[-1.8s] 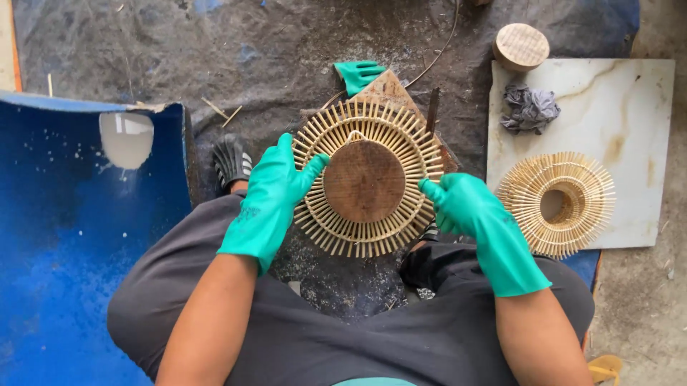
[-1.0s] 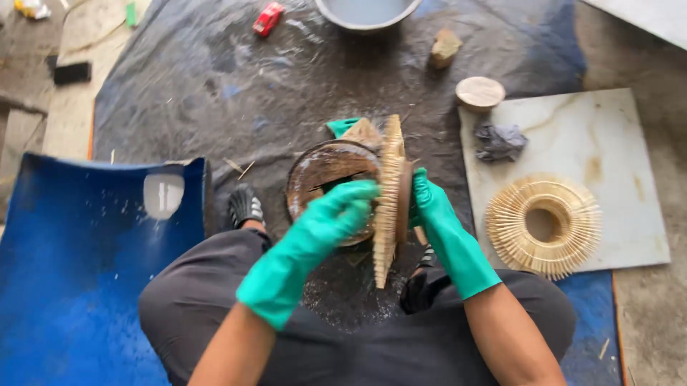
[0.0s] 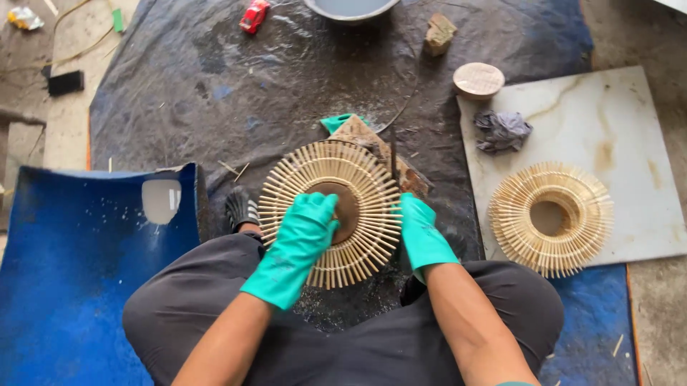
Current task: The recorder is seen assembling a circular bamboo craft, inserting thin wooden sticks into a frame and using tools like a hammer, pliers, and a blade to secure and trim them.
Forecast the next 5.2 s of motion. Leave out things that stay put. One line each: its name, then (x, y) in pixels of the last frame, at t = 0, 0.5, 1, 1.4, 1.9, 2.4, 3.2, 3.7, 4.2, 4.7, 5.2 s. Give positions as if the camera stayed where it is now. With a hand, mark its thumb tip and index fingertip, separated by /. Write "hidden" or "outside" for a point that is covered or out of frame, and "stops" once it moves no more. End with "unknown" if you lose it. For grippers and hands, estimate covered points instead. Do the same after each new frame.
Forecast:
flat bamboo spoke ring: (331, 214) (325, 215) (316, 213) (309, 213) (311, 211) (309, 207) (326, 201) (323, 205) (325, 206) (320, 205) (313, 201)
brown wooden disc with square peg: (332, 212) (323, 213) (317, 207) (314, 206) (313, 207) (311, 202) (331, 196) (326, 199) (327, 201) (321, 202) (316, 196)
long dark metal blade: (394, 177) (422, 204) (545, 264) (413, 309) (405, 304) (402, 300) (404, 313) (400, 307) (407, 300) (409, 299) (405, 295)
left hand: (334, 223)/(332, 196) (336, 242)/(306, 198) (322, 218)/(304, 203) (340, 234)/(295, 190) (336, 233)/(296, 186) (330, 236)/(298, 184) (329, 196)/(322, 177) (351, 222)/(316, 180) (347, 228)/(323, 180) (339, 232)/(322, 183) (338, 226)/(325, 188)
right hand: (405, 198)/(399, 209) (418, 194)/(419, 200) (536, 278)/(518, 241) (412, 289)/(410, 265) (402, 278)/(400, 261) (400, 273)/(397, 259) (404, 282)/(401, 268) (406, 280)/(403, 267) (404, 275)/(402, 263) stops

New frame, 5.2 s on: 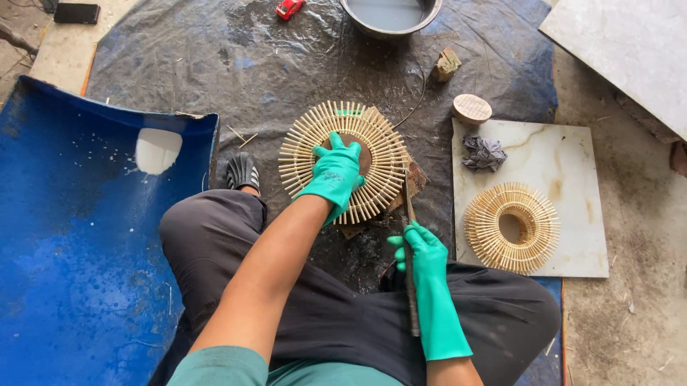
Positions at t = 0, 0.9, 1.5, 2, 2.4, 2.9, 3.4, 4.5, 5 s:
flat bamboo spoke ring: (343, 162) (344, 163) (344, 162) (346, 162) (344, 159) (346, 160) (348, 158) (355, 157) (356, 156)
left hand: (362, 187)/(355, 153) (357, 186)/(358, 151) (351, 187)/(359, 154) (344, 186)/(362, 162) (348, 180)/(362, 157) (346, 179)/(354, 136) (351, 177)/(358, 142) (355, 180)/(372, 153) (361, 180)/(375, 155)

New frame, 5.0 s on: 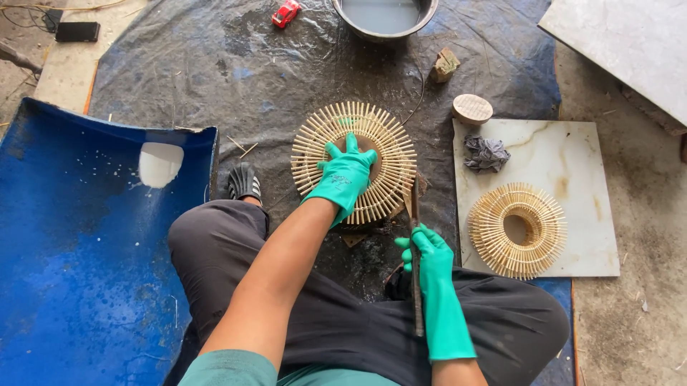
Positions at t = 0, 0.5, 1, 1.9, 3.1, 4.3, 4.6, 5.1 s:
flat bamboo spoke ring: (353, 162) (353, 163) (353, 162) (357, 167) (356, 173) stops
brown wooden disc with square peg: (355, 160) (355, 161) (356, 159) (359, 165) (359, 169) (358, 173) stops
long dark metal blade: (416, 255) (420, 261) (417, 260) (419, 261) (425, 263) stops
left hand: (359, 186)/(372, 161) (359, 189)/(371, 160) (358, 187)/(371, 161) (368, 190)/(372, 160) (357, 195)/(370, 162) (367, 197)/(367, 167) (363, 200)/(367, 167) (358, 202)/(349, 158)

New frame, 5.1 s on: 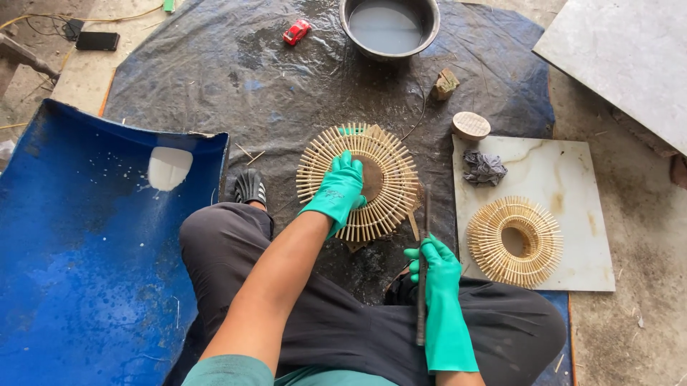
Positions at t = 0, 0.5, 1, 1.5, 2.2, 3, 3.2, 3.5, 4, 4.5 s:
left hand: (361, 204)/(354, 163) (363, 199)/(355, 164) (356, 202)/(356, 167) (363, 201)/(360, 166) (361, 202)/(362, 167) (354, 198)/(349, 161) (354, 197)/(348, 161) (355, 192)/(354, 161) (358, 191)/(358, 159) (350, 193)/(359, 159)

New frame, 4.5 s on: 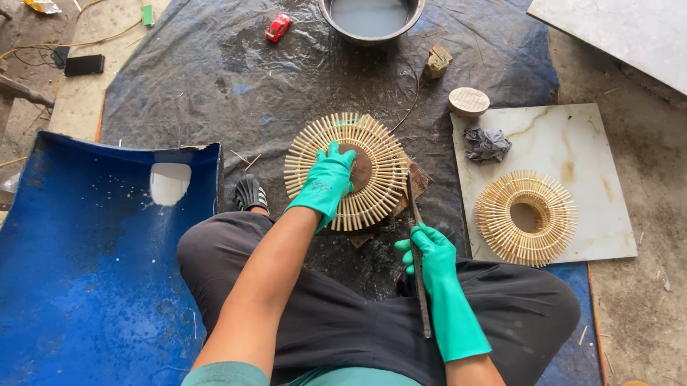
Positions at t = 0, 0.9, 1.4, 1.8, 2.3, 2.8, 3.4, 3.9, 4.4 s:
flat bamboo spoke ring: (346, 172) (348, 171) (350, 170) (354, 174) (353, 177) (347, 172) (324, 129) (355, 140) (560, 158)
long dark metal blade: (418, 256) (420, 257) (421, 257) (427, 257) (430, 257) (393, 140) (455, 191) (424, 193) (424, 193)
left hand: (345, 191)/(351, 155) (353, 187)/(360, 156) (354, 188)/(368, 166) (346, 190)/(335, 164) (345, 195)/(325, 164) (311, 187)/(307, 180) (272, 189)/(270, 175) (275, 195)/(275, 187) (435, 177)/(436, 172)
right hand: (420, 230)/(415, 226) (419, 234)/(415, 227) (420, 230)/(415, 225) (424, 229)/(418, 224) (433, 229)/(431, 219) (380, 149)/(386, 131) (446, 180)/(456, 183) (438, 166)/(422, 168) (600, 197)/(582, 195)

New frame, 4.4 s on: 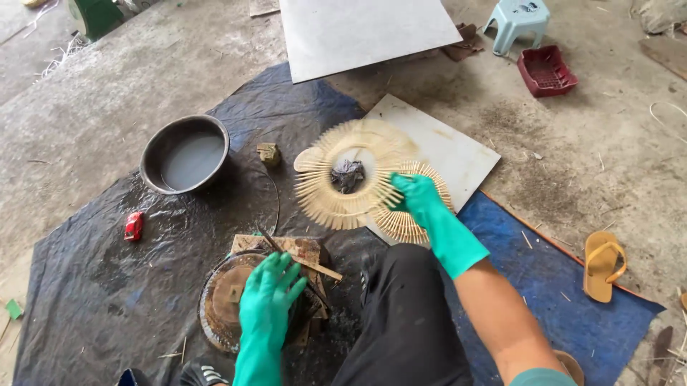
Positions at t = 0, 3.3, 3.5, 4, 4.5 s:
flat bamboo spoke ring: (352, 174) (400, 180) stops
left hand: (265, 270)/(273, 260) (525, 16)/(507, 38) outside outside outside
right hand: (392, 177)/(386, 183) outside outside outside outside

